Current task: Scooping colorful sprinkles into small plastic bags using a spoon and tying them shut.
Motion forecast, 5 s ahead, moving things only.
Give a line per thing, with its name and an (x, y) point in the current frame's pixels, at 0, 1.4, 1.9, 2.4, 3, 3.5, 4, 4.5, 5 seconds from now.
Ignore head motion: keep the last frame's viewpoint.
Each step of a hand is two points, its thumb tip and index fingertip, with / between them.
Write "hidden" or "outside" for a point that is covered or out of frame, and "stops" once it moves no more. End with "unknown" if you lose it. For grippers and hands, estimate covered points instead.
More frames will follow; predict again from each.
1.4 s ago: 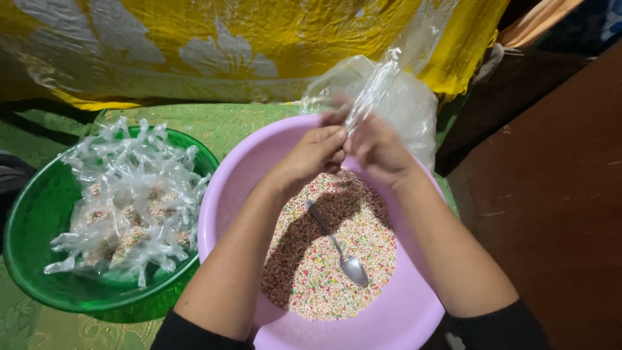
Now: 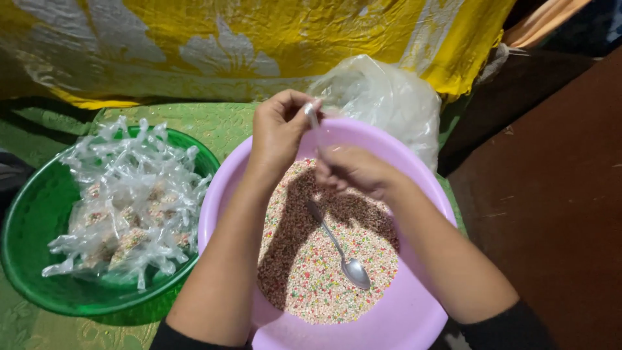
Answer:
small clear plastic bag: (317, 136) (315, 133) (335, 129) (332, 123) (339, 124) (218, 60) hidden hidden hidden
left hand: (318, 104)/(318, 103) (323, 127)/(321, 126) (341, 128)/(337, 130) (338, 129)/(336, 130) (337, 142)/(332, 130) (239, 99)/(243, 80) (239, 193)/(206, 152) (268, 209)/(252, 169) (271, 199)/(253, 168)
right hand: (316, 150)/(325, 174) (348, 125)/(356, 108) (346, 130)/(343, 126) (341, 129)/(335, 121) (351, 120)/(350, 115) (404, 88)/(402, 86) (386, 95)/(378, 90) (354, 85)/(358, 86) (374, 71)/(356, 56)

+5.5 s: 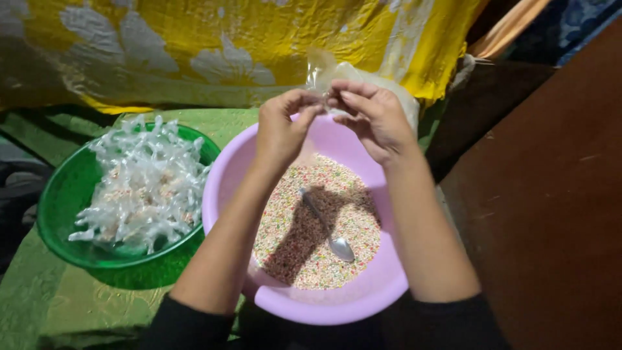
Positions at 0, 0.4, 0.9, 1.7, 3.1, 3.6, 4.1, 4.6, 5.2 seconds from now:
metal spoon: (328, 229) (328, 229) (328, 229) (323, 179) (368, 109) (356, 106) (332, 159) (343, 140) (366, 108)
small clear plastic bag: (320, 89) (323, 103) (274, 110) (285, 126) (303, 168) (303, 165) (294, 144) (295, 160) (292, 165)
left hand: (321, 110)/(323, 102) (294, 106)/(293, 131) (263, 96)/(267, 95) (279, 102)/(280, 95) (305, 174)/(311, 167) (307, 169)/(315, 160) (297, 134)/(293, 122) (295, 152)/(298, 144) (298, 153)/(299, 152)
right hand: (346, 96)/(338, 84) (359, 95)/(365, 86) (314, 163)/(312, 153) (319, 142)/(318, 148) (401, 80)/(397, 73) (389, 75)/(381, 74) (334, 121)/(336, 125) (361, 111)/(362, 114) (403, 84)/(396, 81)

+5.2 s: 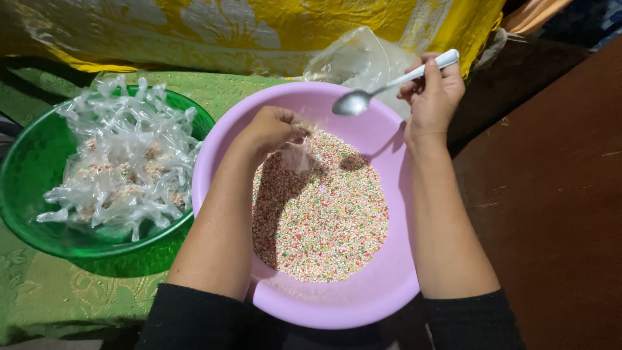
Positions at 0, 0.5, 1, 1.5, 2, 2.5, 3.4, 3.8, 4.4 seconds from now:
metal spoon: (389, 86) (322, 223) stops
small clear plastic bag: (298, 146) (308, 145) (326, 140) (318, 131) (364, 101) (364, 100) (300, 107) (308, 96) (324, 113)
left hand: (305, 133)/(306, 132) (309, 126)/(311, 121) (323, 160)/(320, 149) (331, 106)/(336, 122) (338, 112)/(335, 134) (326, 101)/(317, 129) (284, 85)/(290, 107) (264, 80)/(268, 106) (318, 130)/(315, 124)
right hand: (432, 58)/(424, 55) (323, 123)/(326, 94) (351, 89)/(356, 87) (362, 73)/(364, 75) (442, 60)/(446, 59) (454, 60)/(458, 67) (314, 118)/(307, 128) (368, 90)/(369, 106) (336, 101)/(337, 113)

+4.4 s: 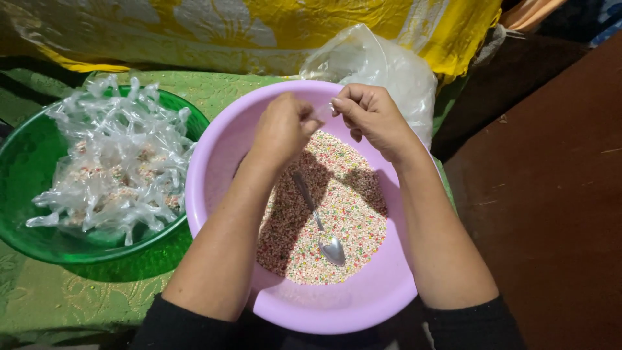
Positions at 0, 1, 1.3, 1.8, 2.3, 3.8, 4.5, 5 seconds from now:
small clear plastic bag: (321, 111) (307, 126) (307, 113) (304, 103) (322, 100) (298, 104) hidden hidden
left hand: (315, 128)/(312, 122) (317, 119)/(314, 114) (322, 107)/(319, 98) (311, 96)/(309, 96) (332, 102)/(330, 112) (300, 104)/(304, 98) (265, 117)/(265, 105) (270, 119)/(263, 110)
right hand: (333, 99)/(334, 111) (320, 111)/(320, 121) (338, 94)/(336, 109) (304, 114)/(311, 101) (327, 103)/(329, 99) (352, 83)/(356, 75) (388, 106)/(381, 108) (375, 109)/(371, 110)

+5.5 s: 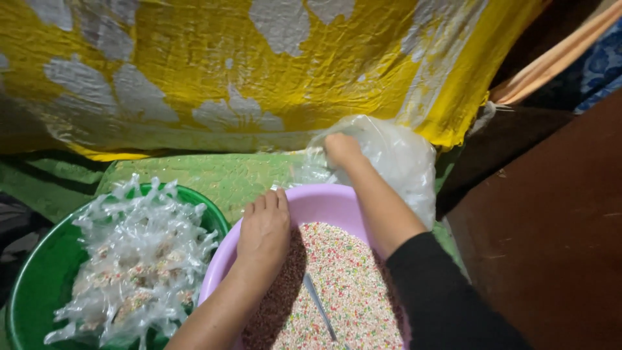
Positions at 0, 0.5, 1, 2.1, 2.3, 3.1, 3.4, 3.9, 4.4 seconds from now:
metal spoon: (324, 313) (324, 313) (324, 313) (338, 320) (336, 314) (362, 235) (395, 210) (391, 213) (386, 220)
small clear plastic bag: hidden (356, 140) (367, 153) (287, 245) (287, 247) (290, 261) (297, 270) (303, 265) (296, 266)
spare clear plastic bags: hidden (333, 145) (288, 139) (272, 180) stops
left hand: (277, 212)/(277, 190) (350, 192)/(323, 141) (287, 153)/(287, 145) (309, 233)/(305, 222) (306, 237)/(307, 217) (310, 247)/(308, 229) (319, 265)/(320, 247) (325, 268)/(326, 250) (320, 257)/(322, 238)
right hand: (330, 154)/(331, 153) (369, 147)/(373, 144) (392, 152)/(393, 144) (317, 295)/(316, 274) (316, 290)/(319, 294) (381, 193)/(375, 197) (430, 183)/(421, 182) (424, 185)/(415, 184) (407, 188)/(406, 190)

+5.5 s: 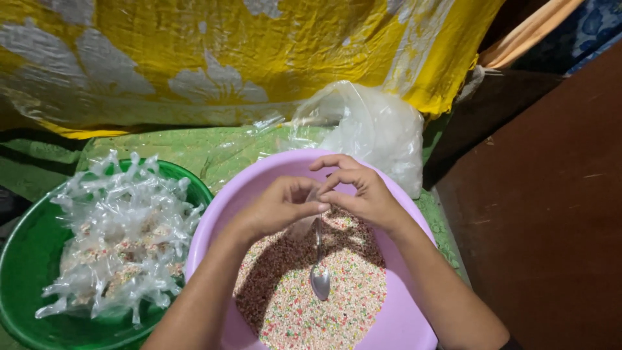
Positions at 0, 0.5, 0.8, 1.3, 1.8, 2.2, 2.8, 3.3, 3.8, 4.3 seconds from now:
small clear plastic bag: (308, 211) (338, 171) (352, 170) (311, 187) (314, 175) (303, 184) (304, 199) (295, 178) (300, 188) (307, 180)
left hand: (325, 216)/(326, 205) (319, 184)/(321, 203) (318, 189)/(316, 209) (304, 188)/(298, 208) (283, 177)/(278, 194) (290, 186)/(293, 179) (307, 203)/(308, 194) (301, 167)/(307, 164) (304, 178)/(310, 177) (302, 181)/(306, 178)
right hand: (320, 201)/(319, 197) (392, 134)/(393, 139) (425, 126)/(424, 130) (325, 183)/(308, 163) (357, 169)/(360, 182) (318, 188)/(313, 196) (320, 182)/(319, 186) (299, 195)/(296, 195) (319, 167)/(315, 165) (344, 152)/(342, 133)

